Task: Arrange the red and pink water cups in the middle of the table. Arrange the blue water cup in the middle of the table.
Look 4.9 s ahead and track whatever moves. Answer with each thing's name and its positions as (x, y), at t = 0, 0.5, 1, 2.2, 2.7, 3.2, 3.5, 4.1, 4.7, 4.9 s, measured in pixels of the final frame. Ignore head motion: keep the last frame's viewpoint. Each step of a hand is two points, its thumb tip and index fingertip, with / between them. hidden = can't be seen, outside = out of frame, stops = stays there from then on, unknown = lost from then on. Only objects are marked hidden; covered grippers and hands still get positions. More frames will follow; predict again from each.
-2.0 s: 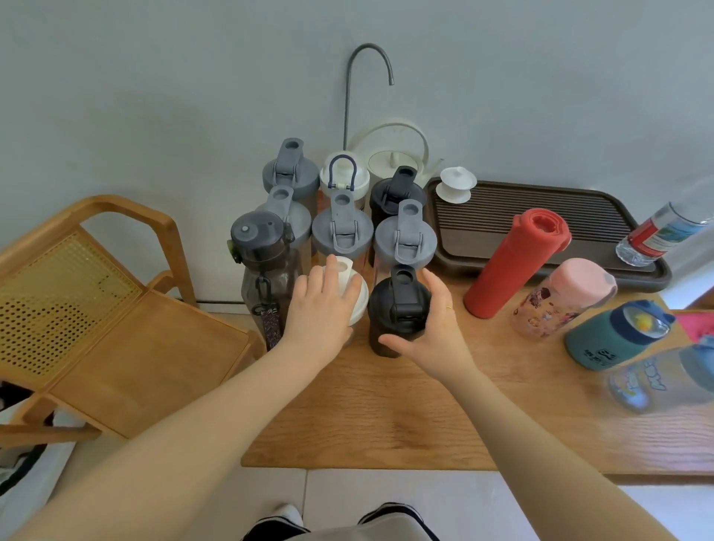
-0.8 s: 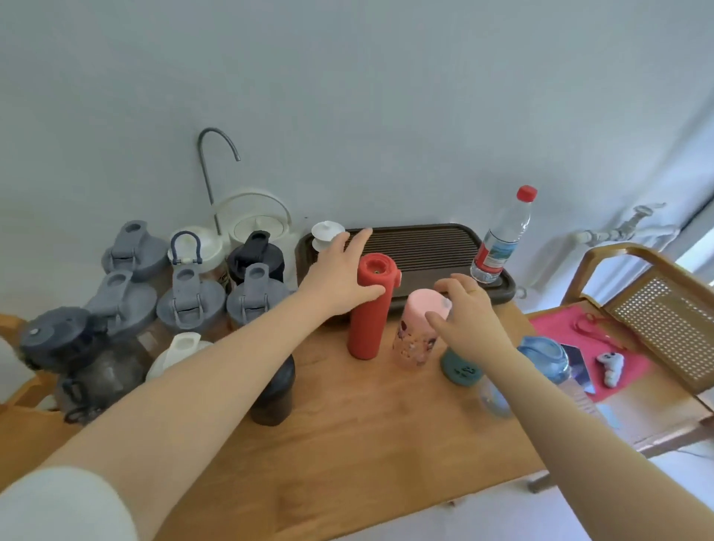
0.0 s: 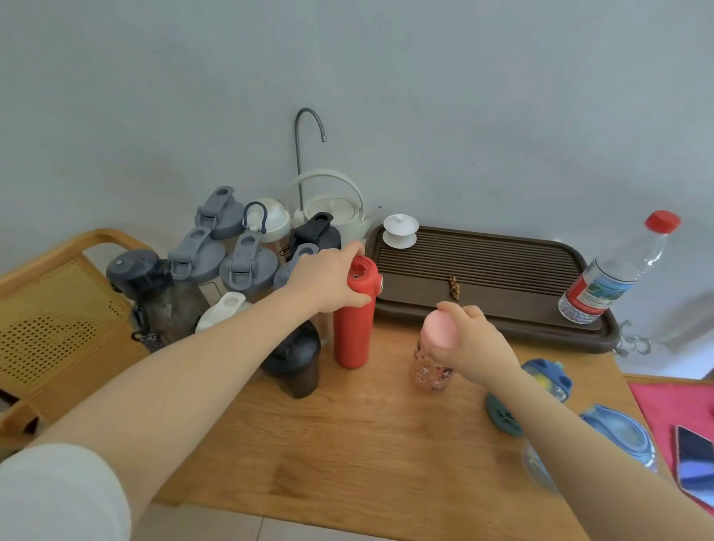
red thermos: (355, 315) (354, 298) (353, 298) (353, 283) stops
pink cartoon bottle: (436, 351) (412, 333) (386, 315) (394, 311) stops
small teal bottle: (524, 397) (524, 397) (524, 397) (524, 397) (524, 397) (516, 406) (470, 404) (353, 378) (342, 364) (334, 357)
clear bottle with light blue lid: (591, 448) (591, 448) (591, 448) (591, 448) (591, 448) (576, 445) (562, 445) (402, 378) (392, 358) (396, 362)
left hand: (370, 295)/(364, 255) (364, 278)/(367, 236) (367, 276)/(366, 229) (407, 287)/(417, 255) (545, 421)/(579, 356) (525, 409)/(550, 368) (485, 409)/(494, 358) (355, 374)/(367, 327) (326, 388)/(345, 329) (304, 385)/(321, 322)
right hand: (426, 342)/(438, 300) (405, 324)/(420, 283) (376, 309)/(388, 274) (406, 305)/(423, 273) (634, 393)/(632, 387) (592, 435)/(603, 387) (561, 442)/(571, 394) (393, 378)/(398, 330) (373, 371)/(403, 303) (371, 394)/(401, 344)

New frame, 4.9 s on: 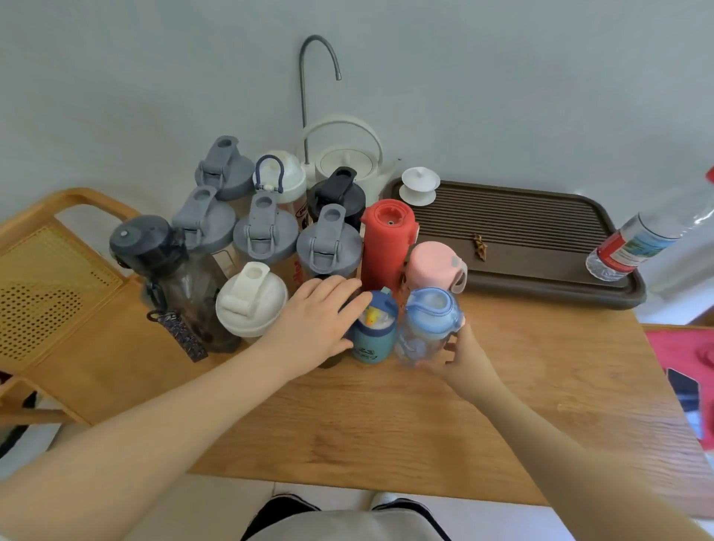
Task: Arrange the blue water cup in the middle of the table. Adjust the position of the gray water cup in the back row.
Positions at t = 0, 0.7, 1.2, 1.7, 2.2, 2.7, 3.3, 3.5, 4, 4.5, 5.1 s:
small teal bottle: (374, 329) (381, 335) (378, 312) (387, 326) (428, 351) (430, 347) (423, 341) (424, 342) (405, 328) stops
clear bottle with light blue lid: (425, 327) (425, 330) (393, 379) (375, 378) (387, 346) (389, 318) (382, 319) (381, 322) (371, 308) stops
tall dark bottle with strap: (176, 284) (176, 284) (176, 284) (176, 284) (176, 284) (176, 284) (176, 284) (176, 284) (176, 284) (98, 256) (30, 195)
smoky gray shaker with gray lid: (228, 175) (228, 175) (228, 175) (228, 175) (228, 175) (228, 175) (228, 175) (228, 175) (228, 175) (219, 172) (205, 183)
left hand: (342, 358)/(359, 293) (374, 366)/(381, 309) (411, 390)/(408, 310) (399, 378)/(381, 319) (411, 331)/(398, 281) (393, 319)/(390, 260) (378, 318)/(375, 271) (381, 317)/(380, 267) (216, 240)/(178, 184) (122, 225)/(123, 170) (83, 185)/(66, 140)
right hand: (411, 363)/(437, 311) (410, 353)/(434, 311) (422, 334)/(396, 299) (381, 334)/(367, 287) (429, 349)/(416, 304) (431, 343)/(417, 299) (421, 337)/(412, 293) (417, 340)/(413, 296) (280, 243)/(282, 241) (204, 162)/(215, 141) (167, 168)/(186, 112)

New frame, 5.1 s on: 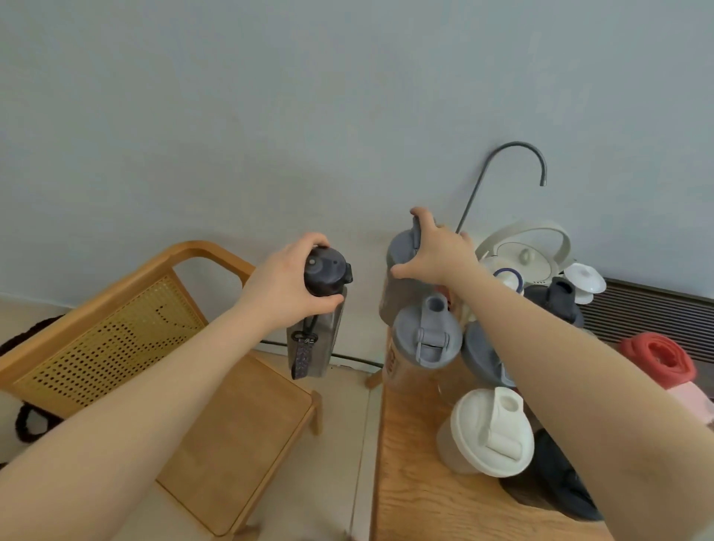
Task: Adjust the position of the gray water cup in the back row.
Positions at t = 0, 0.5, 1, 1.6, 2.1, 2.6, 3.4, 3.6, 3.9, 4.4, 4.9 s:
tall dark bottle with strap: (317, 312) (309, 336) (335, 380) (402, 263) (449, 264) (450, 253) stops
smoky gray shaker with gray lid: (404, 277) (373, 367) (420, 416) (414, 392) (421, 396) (421, 396) (361, 318) (377, 305) (439, 311) (434, 314) (434, 314)
clear shaker with gray lid: (422, 344) (422, 344) (422, 344) (422, 344) (422, 344) (415, 332) (418, 359) (413, 384) (416, 387) (420, 392) (425, 400)
left hand: (346, 295)/(332, 247) (331, 317)/(309, 267) (363, 348)/(339, 291) (430, 249)/(425, 205) (469, 267)/(466, 222) (422, 253)/(418, 230) (361, 348)/(361, 246) (383, 331)/(396, 246) (438, 346)/(448, 267) (424, 349)/(404, 279) (430, 449)/(407, 363)
right hand: (393, 268)/(410, 212) (373, 378)/(382, 261) (406, 436)/(443, 336) (390, 394)/(427, 308) (430, 320)/(457, 312) (407, 321)/(442, 300) (409, 351)/(421, 290) (406, 383)/(423, 308) (409, 390)/(447, 343) (427, 423)/(471, 359) (544, 487)/(587, 452)

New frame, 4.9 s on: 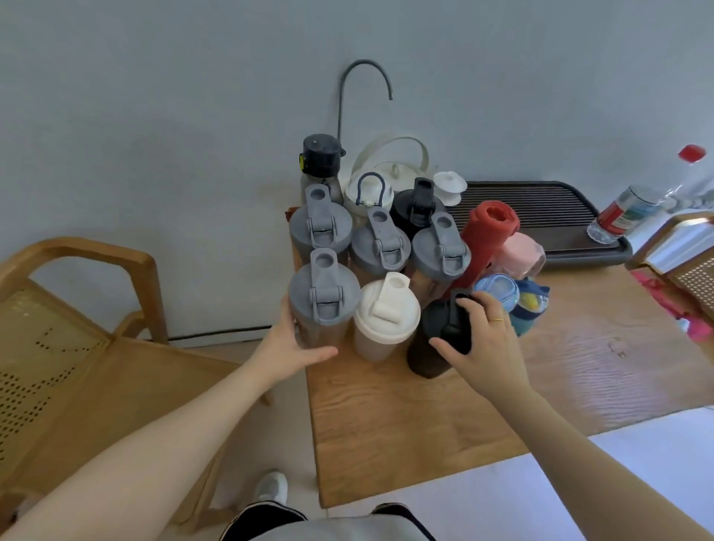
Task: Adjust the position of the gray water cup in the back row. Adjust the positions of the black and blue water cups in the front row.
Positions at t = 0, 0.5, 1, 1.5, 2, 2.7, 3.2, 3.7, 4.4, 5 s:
pink cartoon bottle: (514, 259) (514, 259) (514, 259) (514, 259) (514, 259) (514, 259) (514, 259) (514, 259) (514, 259) (571, 225)
clear bottle with light blue lid: (496, 293) (496, 293) (496, 293) (496, 293) (489, 312) (491, 321) (491, 321) (491, 321) (491, 321) (540, 291)
black shaker: (442, 335) (462, 339) (475, 341) (517, 336) stops
left hand: (339, 347)/(305, 284) (346, 339)/(264, 298) (391, 344)/(404, 301) (422, 341)/(406, 285) (473, 340)/(473, 282) (461, 362)/(462, 290) (471, 341)/(502, 291) (481, 331)/(485, 286) (479, 356)/(483, 304) (585, 281)/(547, 236)
right hand: (433, 342)/(460, 305) (444, 341)/(449, 287) (454, 353)/(455, 288) (453, 352)/(460, 283) (500, 314)/(489, 264) (525, 315)/(560, 257) (512, 326)/(524, 297) (546, 316)/(572, 266) (547, 284)/(552, 258) (562, 215)/(571, 173)

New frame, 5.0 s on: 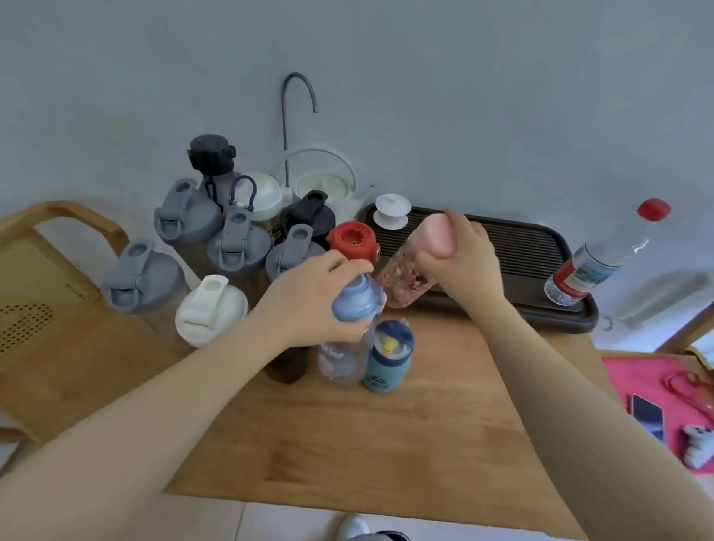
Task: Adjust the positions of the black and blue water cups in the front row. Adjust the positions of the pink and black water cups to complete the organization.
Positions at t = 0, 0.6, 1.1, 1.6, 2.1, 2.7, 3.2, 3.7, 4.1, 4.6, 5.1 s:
pink cartoon bottle: (416, 261) (520, 303) (485, 306) (370, 313) (313, 345) (315, 353) (315, 353) (315, 353) (326, 347) (296, 336) (191, 370)
clear bottle with light blue lid: (350, 326) (434, 263) (400, 299) (397, 296) stops
black shaker: (288, 361) (288, 361) (288, 361) (288, 361) (288, 361) (288, 361) (293, 337) (282, 380) (366, 387) (329, 384) (312, 357)
left hand: (369, 321)/(372, 266) (455, 258)/(445, 208) (410, 302)/(418, 258) (311, 312)/(321, 288) (268, 386)/(291, 324) (275, 383)/(294, 314) (304, 362)/(282, 301) (292, 436)/(274, 341) (338, 398)/(343, 306) (311, 346)/(295, 298) (215, 386)/(199, 313)
right hand: (417, 249)/(445, 206) (502, 284)/(540, 238) (457, 303)/(484, 246) (357, 295)/(382, 232) (313, 338)/(340, 288) (375, 376)/(390, 314) (296, 335)/(313, 296) (257, 423)/(279, 353) (345, 406)/(372, 330) (317, 403)/(335, 327) (306, 362)/(322, 304)

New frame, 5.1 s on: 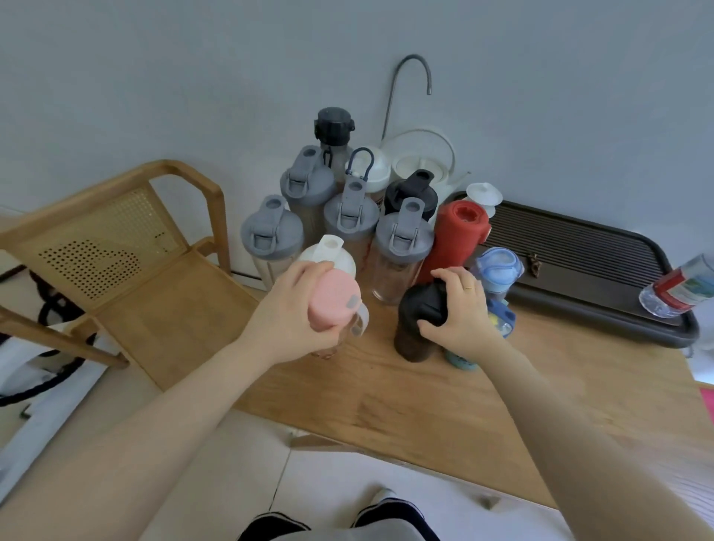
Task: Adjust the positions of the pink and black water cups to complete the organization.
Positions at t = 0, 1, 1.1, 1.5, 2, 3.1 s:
pink cartoon bottle: (332, 308) (314, 311) (320, 305) (325, 293) (323, 279) (323, 279)
shaker with white lid: (328, 260) (362, 309) (365, 308) (376, 298) stops
black shaker: (421, 319) (431, 309) stops
left hand: (345, 326)/(332, 263) (323, 325)/(313, 263) (328, 321)/(317, 261) (303, 317)/(325, 274) (310, 286)/(328, 257) (358, 371)/(384, 336)
right hand: (413, 322)/(429, 274) (348, 323)/(363, 272) (352, 318)/(368, 266) (400, 332)/(430, 286) (428, 341)/(429, 304) (433, 353)/(500, 318)

